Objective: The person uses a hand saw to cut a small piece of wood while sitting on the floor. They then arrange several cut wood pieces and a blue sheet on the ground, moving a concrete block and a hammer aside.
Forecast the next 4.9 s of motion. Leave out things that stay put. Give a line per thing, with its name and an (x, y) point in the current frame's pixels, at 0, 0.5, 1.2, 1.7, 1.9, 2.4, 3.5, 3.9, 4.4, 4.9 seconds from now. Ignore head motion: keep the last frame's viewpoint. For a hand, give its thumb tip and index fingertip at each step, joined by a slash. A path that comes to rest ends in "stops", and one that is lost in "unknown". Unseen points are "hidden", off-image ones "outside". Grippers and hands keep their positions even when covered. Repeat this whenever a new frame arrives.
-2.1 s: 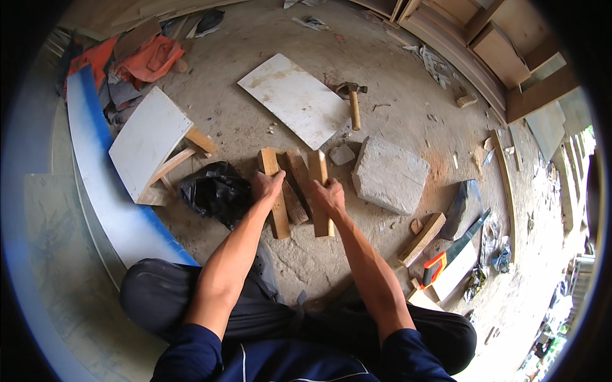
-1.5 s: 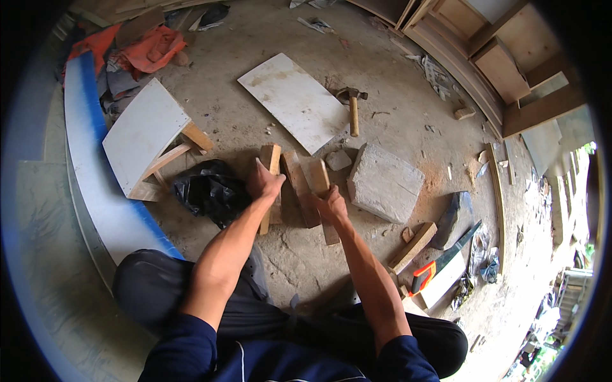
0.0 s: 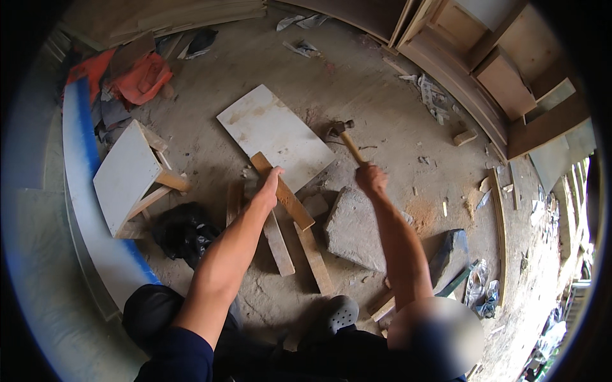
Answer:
golden-brown wood piece: (283, 192) (290, 187) (236, 203) (235, 219) (227, 228) (199, 232) (273, 186) (294, 238) (290, 244) (290, 244)
white and blue board: (275, 138) (275, 138) (281, 138) (284, 129) (286, 126) (279, 121) (310, 122) (424, 161) (456, 236) (457, 286)
claw hammer: (349, 143) (372, 151) stops
concrete block: (361, 229) (361, 229) (361, 229) (361, 229) (361, 229) (361, 229) (361, 229) (361, 229) (373, 235) (372, 235)
left hand: (284, 169)/(283, 176) (288, 164)/(289, 171) (238, 180)/(240, 186) (248, 197)/(246, 199) (243, 204)/(239, 205) (211, 207)/(202, 204) (302, 168)/(285, 163) (305, 242)/(305, 223) (351, 243)/(354, 215) (380, 221)/(371, 181)
right hand: (362, 168)/(366, 170) (321, 174)/(320, 159) (280, 179)/(291, 150) (294, 181)/(302, 150) (298, 177)/(295, 151) (295, 152)/(281, 135) (343, 136)/(352, 128) (467, 190)/(477, 190) (487, 261)/(491, 261) (474, 321)/(477, 330)

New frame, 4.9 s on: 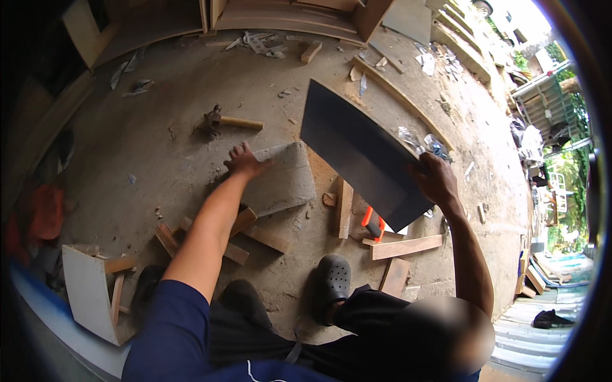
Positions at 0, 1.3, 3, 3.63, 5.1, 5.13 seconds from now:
golden-brown wood piece: (240, 223) (240, 223) (240, 223) (240, 223) (212, 241) (212, 240)
white and blue board: (364, 154) (335, 143) (303, 113) (293, 105) (178, 114) (173, 116)
concrete block: (275, 179) (203, 142) (167, 173) stops
left hand: (273, 164)/(242, 143) (194, 155)/(176, 130) (183, 96)/(171, 115) (238, 69)/(241, 80) (122, 105)/(133, 106) (124, 106)/(134, 109)
right hand: (411, 166)/(423, 170) (381, 148)/(391, 146) (361, 121)/(360, 126) (350, 114)/(366, 87) (237, 244)/(230, 220) (238, 246)/(230, 222)

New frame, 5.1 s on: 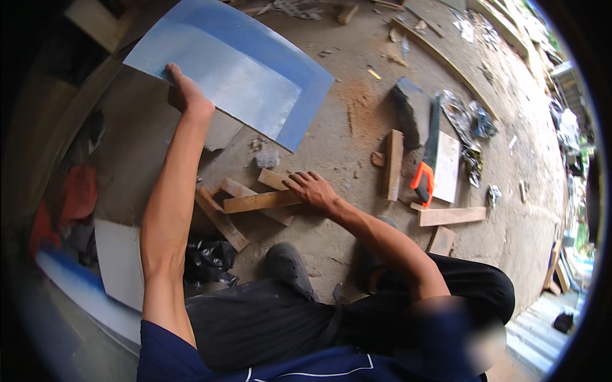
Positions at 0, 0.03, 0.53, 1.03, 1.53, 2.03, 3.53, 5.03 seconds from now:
golden-brown wood piece: (265, 201) (265, 201) (340, 150) (400, 87) (388, 105) (385, 112) (377, 114) (371, 103)
white and blue board: (232, 71) (227, 73) (222, 58) (295, 108) (308, 134) (301, 148) (315, 155) (320, 154)
left hand: (171, 63)/(182, 66) (173, 64)/(184, 69) (144, 65)/(156, 68) (251, 97)/(252, 105) (267, 136)/(269, 147) (258, 162)/(257, 168) (340, 154)/(326, 161) (328, 81)/(333, 89)
right hand: (292, 204)/(286, 179) (292, 206)/(286, 182) (343, 154)/(334, 144) (399, 108)/(398, 88) (378, 121)/(379, 104) (378, 127)/(376, 121) (374, 127)/(373, 107) (416, 125)/(393, 95)

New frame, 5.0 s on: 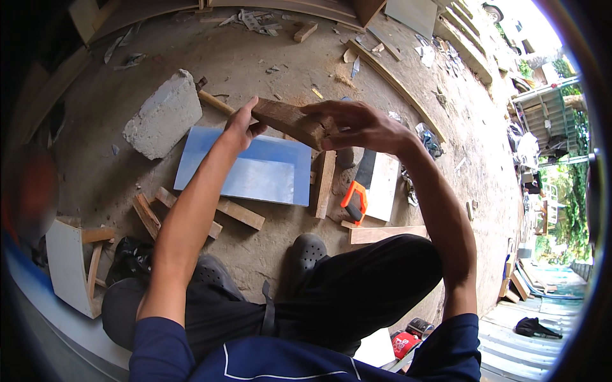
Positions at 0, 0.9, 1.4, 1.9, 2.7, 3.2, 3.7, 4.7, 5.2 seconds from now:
golden-brown wood piece: (290, 120) (305, 125) (311, 124) (311, 126) (307, 126) (297, 123) (305, 126) (313, 123) (306, 114)
left hand: (257, 97)/(263, 105) (281, 134)/(282, 149) (283, 160)/(281, 144) (298, 156)/(298, 138) (294, 157)/(297, 142) (290, 158)/(293, 144) (257, 151)/(260, 130) (193, 169)/(171, 172) (205, 163)/(182, 154)
right hand: (325, 142)/(307, 113) (310, 122)/(321, 104) (316, 122)/(324, 102) (316, 123)/(326, 102) (309, 139)/(308, 125) (304, 142)/(308, 131) (304, 143)/(304, 130) (306, 143)/(306, 127) (305, 120)/(306, 119)

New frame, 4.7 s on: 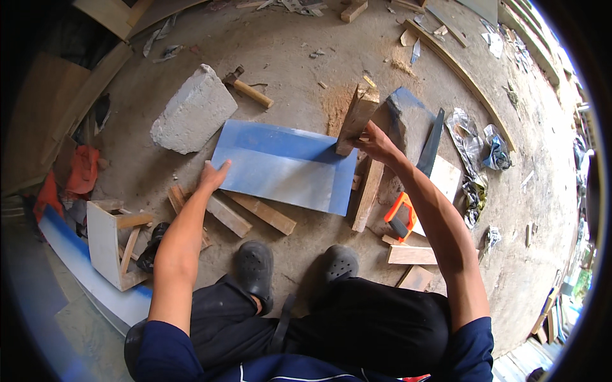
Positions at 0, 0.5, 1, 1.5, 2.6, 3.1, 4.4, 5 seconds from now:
golden-brown wood piece: (357, 118) (353, 105) (348, 105) (352, 105) (346, 100) stops
pale brown wood piece: (261, 211) (261, 211) (261, 211) (261, 211) (261, 211) (254, 204) (288, 126) (257, 74)
concrete block: (194, 111) (194, 111) (194, 111) (194, 111) (194, 111) (194, 111) (199, 111) (160, 120)
left hand: (229, 162)/(209, 163) (240, 157)/(216, 147) (320, 153)/(312, 132) (342, 141)/(336, 133) (212, 153)/(207, 148) (225, 193)/(208, 187) (179, 130)/(162, 106) (151, 140)/(131, 134)
right hand: (350, 141)/(350, 122) (352, 112)/(355, 110) (349, 109)/(353, 116) (351, 119)/(356, 122) (342, 152)/(344, 146) (280, 221)/(289, 215) (312, 150)/(316, 150) (254, 98)/(269, 94)

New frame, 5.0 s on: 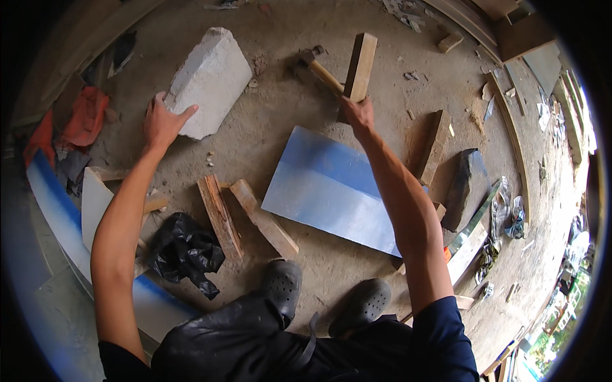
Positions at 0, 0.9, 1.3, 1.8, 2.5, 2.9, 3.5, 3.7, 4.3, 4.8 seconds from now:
golden-brown wood piece: (433, 148) (433, 148) (433, 148) (433, 148) (433, 148) (433, 148) (437, 137) (438, 134) (405, 234) (396, 252)
pale brown wood piece: (358, 76) (363, 209) (408, 220) (374, 201) (389, 202) (359, 209) (432, 145) (425, 135) (384, 237) (378, 253)
white and blue board: (337, 189) (350, 171) (352, 164) (342, 164) (358, 169) (354, 171) (362, 182) (363, 184) (369, 166) (372, 163)
left hand: (192, 107)/(163, 91) (302, 130)/(288, 136) (300, 125)/(295, 131) (281, 158)/(274, 148) (226, 140)/(232, 131) (292, 151)/(276, 129) (298, 170)/(283, 146) (304, 188)/(300, 145) (349, 202)/(373, 178) (348, 198)/(371, 183)
right hand: (338, 98)/(350, 98) (355, 237)/(357, 205) (395, 237)/(390, 212) (354, 224)/(364, 189) (366, 223)/(367, 195) (343, 225)/(347, 218) (420, 157)/(425, 160) (416, 144)/(426, 152) (361, 263)/(383, 254) (354, 274)/(373, 270)

